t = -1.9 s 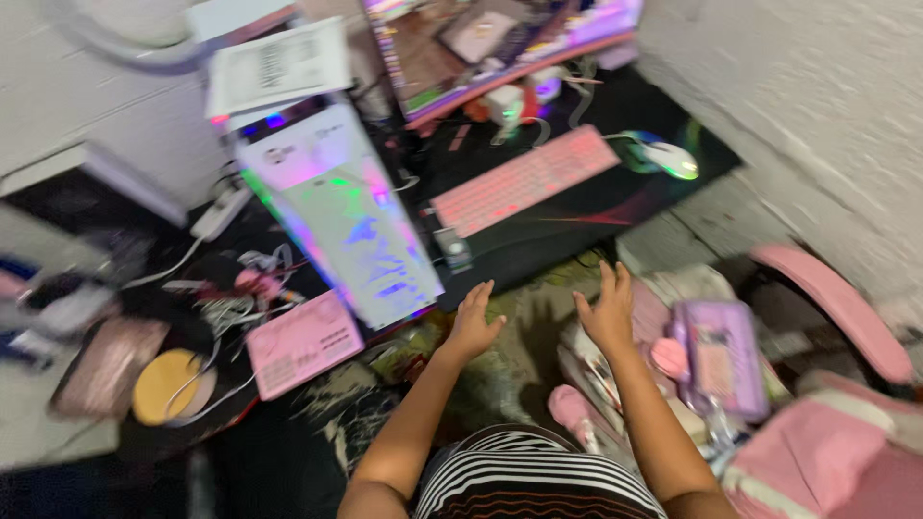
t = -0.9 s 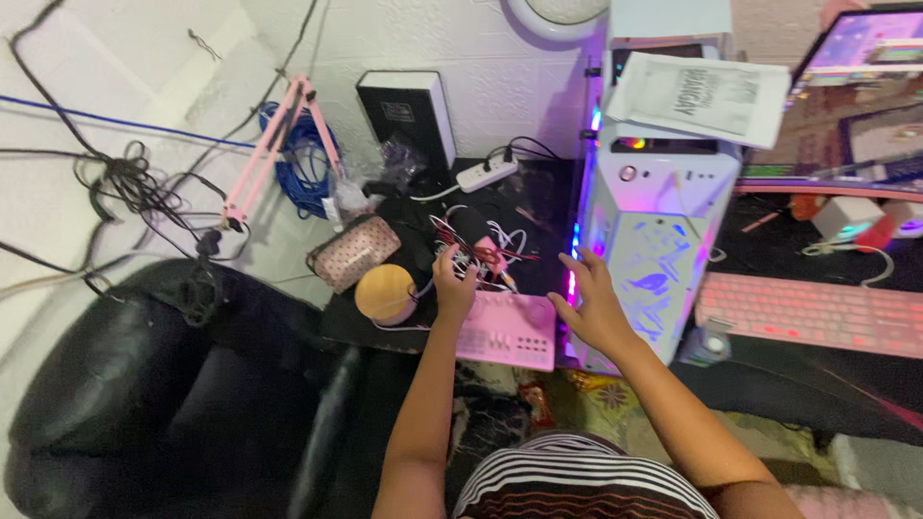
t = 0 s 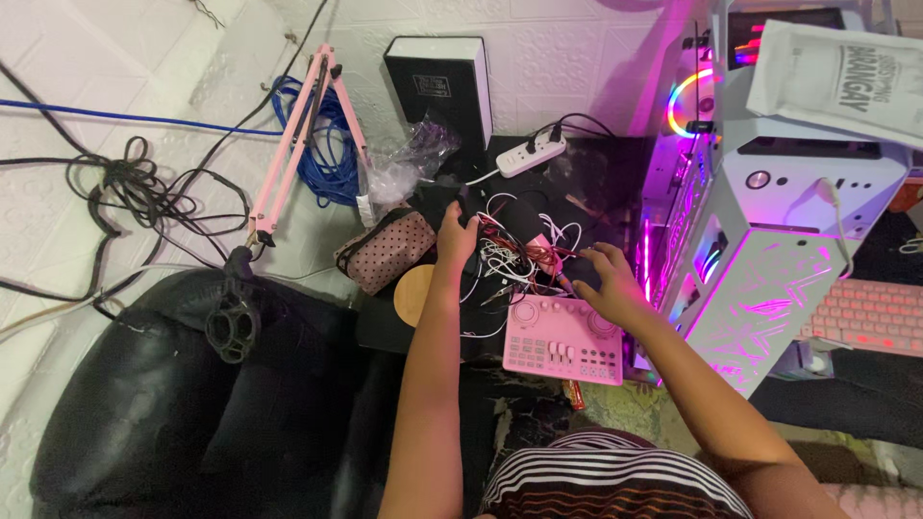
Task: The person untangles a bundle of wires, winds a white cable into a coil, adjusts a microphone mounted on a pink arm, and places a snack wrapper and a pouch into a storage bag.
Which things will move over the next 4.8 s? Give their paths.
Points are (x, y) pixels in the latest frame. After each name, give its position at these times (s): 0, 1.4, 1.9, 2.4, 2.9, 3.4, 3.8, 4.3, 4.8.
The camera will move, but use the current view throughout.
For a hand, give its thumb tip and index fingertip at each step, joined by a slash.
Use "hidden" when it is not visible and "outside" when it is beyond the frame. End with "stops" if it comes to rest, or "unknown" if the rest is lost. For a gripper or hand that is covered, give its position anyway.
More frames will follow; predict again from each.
pink back scratcher with metal shaft: hidden hidden hidden (564, 194) (563, 195) (538, 214) (531, 207) (536, 194) (567, 204)
white and lilac charger with cable: (558, 232) (558, 232) (548, 234) (551, 209) (559, 207) (554, 200) stops
left hand: (475, 218)/(456, 202) (504, 251)/(508, 245) (535, 233)/(513, 196) (526, 244)/(518, 216) (522, 247)/(518, 223) (542, 223)/(537, 198) (529, 200)/(531, 191) (538, 188)/(539, 176) (547, 214)/(541, 189)
right hand: (576, 287)/(583, 251) (549, 247)/(549, 243) (549, 266)/(557, 257) (564, 232)/(568, 237) (563, 233)/(570, 237) (559, 239)/(557, 228) (565, 238)/(567, 229) (555, 227)/(566, 208) (577, 259)/(569, 258)

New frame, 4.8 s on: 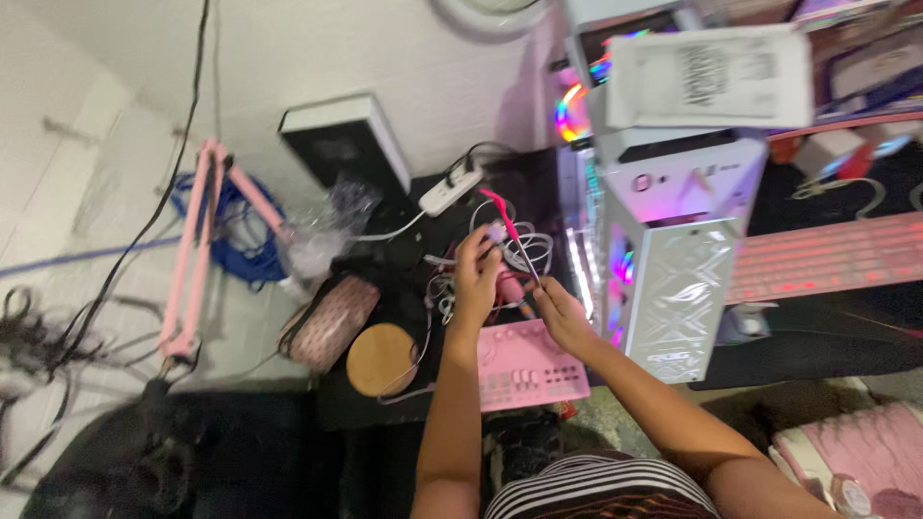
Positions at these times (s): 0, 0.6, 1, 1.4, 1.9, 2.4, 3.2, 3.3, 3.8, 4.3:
pink back scratcher with metal shaft: (513, 238) (769, 266) outside outside outside outside hidden hidden hidden hidden
left hand: (496, 253)/(484, 230) (622, 270)/(615, 239) (809, 328)/(820, 297) outside outside (919, 413)/outside (737, 341)/(737, 310) (721, 336)/(718, 304) (561, 305)/(551, 286) (483, 264)/(468, 248)
right hand: (538, 291)/(531, 289) (752, 334)/(732, 320) outside outside outside outside outside outside (779, 309)/(776, 299) (590, 310)/(579, 297)

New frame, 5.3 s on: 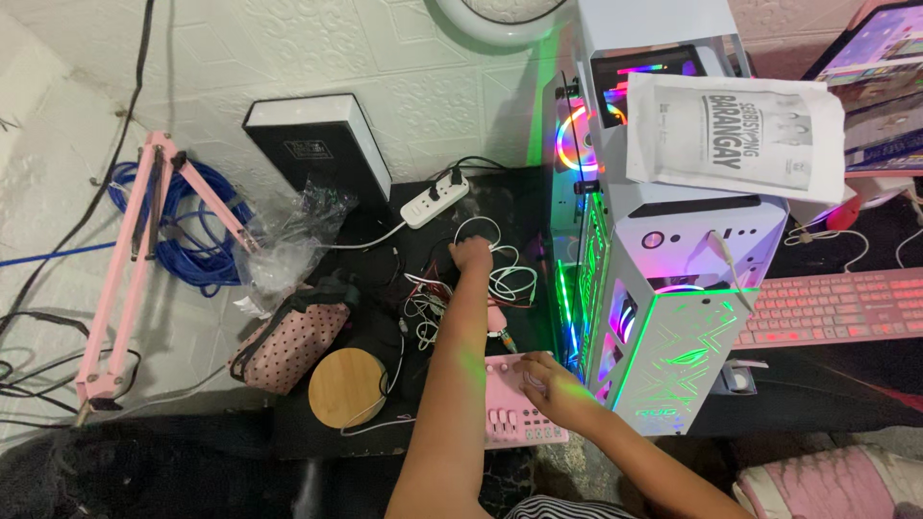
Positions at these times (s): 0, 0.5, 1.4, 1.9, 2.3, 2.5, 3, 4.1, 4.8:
white and lilac charger with cable: (480, 248) (481, 217) (480, 226) (483, 230) (443, 259) (446, 285) (491, 297) (468, 280) (426, 275)
left hand: (484, 246)/(478, 239) (497, 225)/(469, 209) (511, 240)/(478, 206) (526, 262)/(504, 210) (481, 294)/(459, 242) (474, 296)/(456, 252) (515, 294)/(501, 269) (498, 296)/(461, 210) (412, 254)/(373, 214)
right hand: (527, 389)/(519, 369) (525, 387)/(517, 364) (524, 336)/(520, 313) (475, 275)/(481, 267) (485, 242)/(478, 250) (501, 210)/(494, 223) (568, 168)/(543, 180) (529, 210)/(522, 171) (605, 257)/(595, 206)

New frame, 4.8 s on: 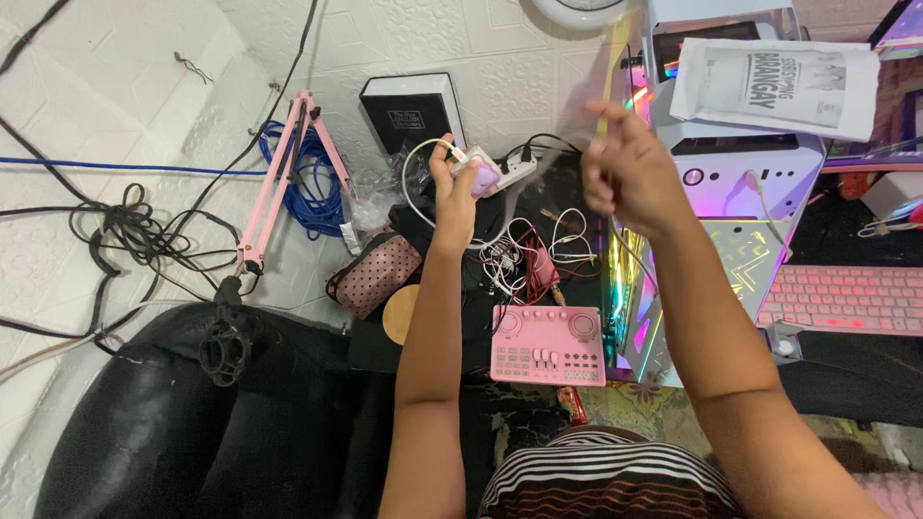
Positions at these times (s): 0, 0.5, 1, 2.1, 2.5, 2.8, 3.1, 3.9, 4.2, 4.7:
white and lilac charger with cable: (479, 173) (520, 205) (519, 200) (543, 227) (557, 255) (551, 225) (546, 203) (537, 184) (533, 197) (543, 236)
left hand: (472, 162)/(450, 136) (513, 188)/(521, 168) (523, 198)/(516, 168) (541, 230)/(545, 202) (543, 252)/(566, 229) (534, 222)/(553, 195) (534, 204)/(544, 177) (534, 192)/(524, 161) (544, 207)/(531, 173) (539, 241)/(546, 212)
right hand: (600, 142)/(598, 107) (543, 217)/(548, 173) (525, 240)/(523, 228) (562, 218)/(560, 203) (589, 212)/(581, 198) (574, 203)/(565, 204) (569, 198)/(558, 197) (532, 253)/(531, 232) (549, 232)/(556, 223) (581, 216)/(579, 208)

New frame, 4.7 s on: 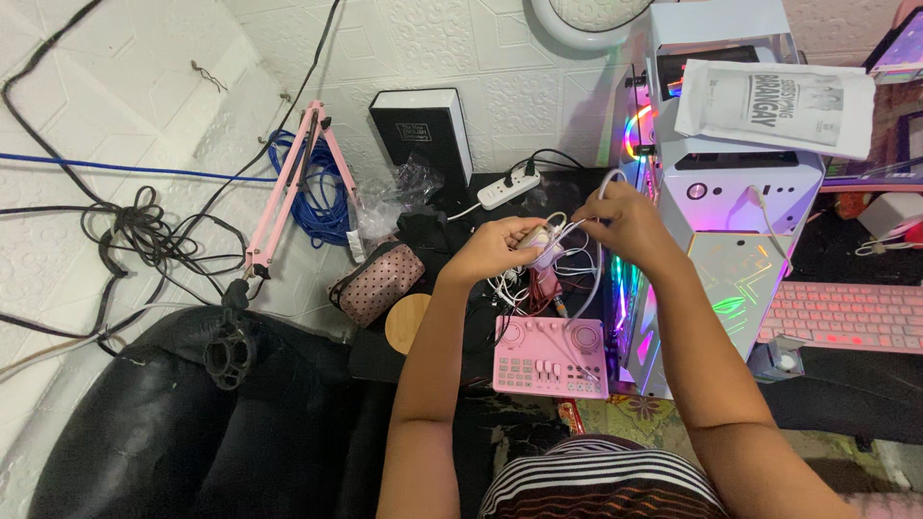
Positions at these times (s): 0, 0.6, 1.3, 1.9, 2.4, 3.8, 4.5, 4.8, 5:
white and lilac charger with cable: (542, 247) (553, 256) (542, 179) (543, 200) (565, 246) (556, 230) (563, 266) (553, 233) (542, 212)
left hand: (539, 252)/(545, 224) (537, 254)/(553, 227) (527, 185)/(522, 161) (542, 212)/(535, 177) (547, 247)/(563, 220) (547, 236)/(553, 206) (550, 272)/(576, 226) (541, 239)/(550, 193) (530, 221)/(533, 179)
right hand: (580, 227)/(578, 219) (573, 221)/(564, 211) (554, 229)/(548, 231) (579, 222)/(581, 223) (597, 206)/(593, 199) (583, 226)/(580, 221) (584, 224)/(579, 225) (573, 234)/(561, 230) (573, 250)/(569, 215)

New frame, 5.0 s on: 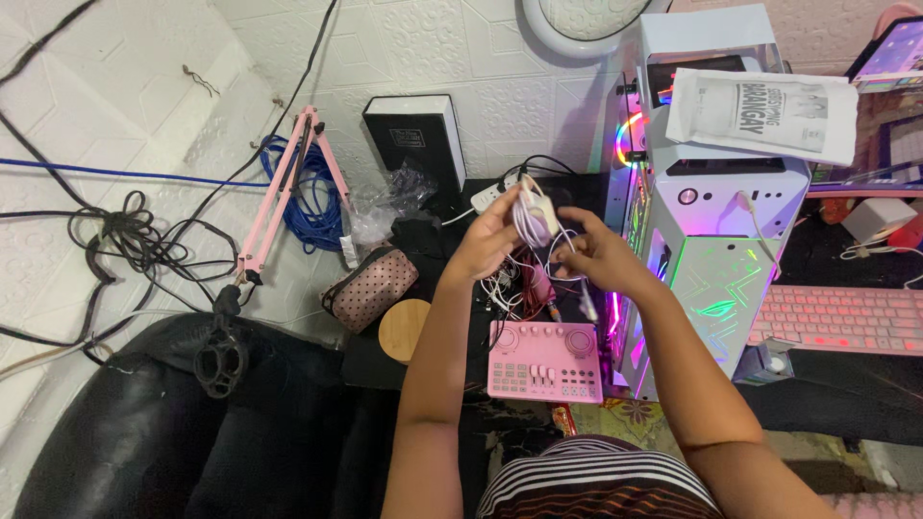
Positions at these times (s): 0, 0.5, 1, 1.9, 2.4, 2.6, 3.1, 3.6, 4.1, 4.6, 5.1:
white and lilac charger with cable: (535, 216) (533, 216) (545, 239) (566, 259) (589, 281) (611, 298) (707, 309) (839, 408) outside outside outside
left hand: (522, 225)/(526, 183) (526, 227)/(518, 185) (535, 249)/(540, 205) (551, 273)/(567, 237) (572, 293)/(600, 257) (592, 306)/(622, 267) (690, 306)/(717, 273) (821, 396)/(843, 382) outside outside outside
right hand: (565, 254)/(562, 219) (563, 261)/(548, 248) (579, 231)/(572, 215) (586, 234)/(582, 211) (597, 230)/(600, 232) (635, 225)/(631, 228) (752, 273)/(734, 272) (885, 418)/(851, 396) outside outside outside

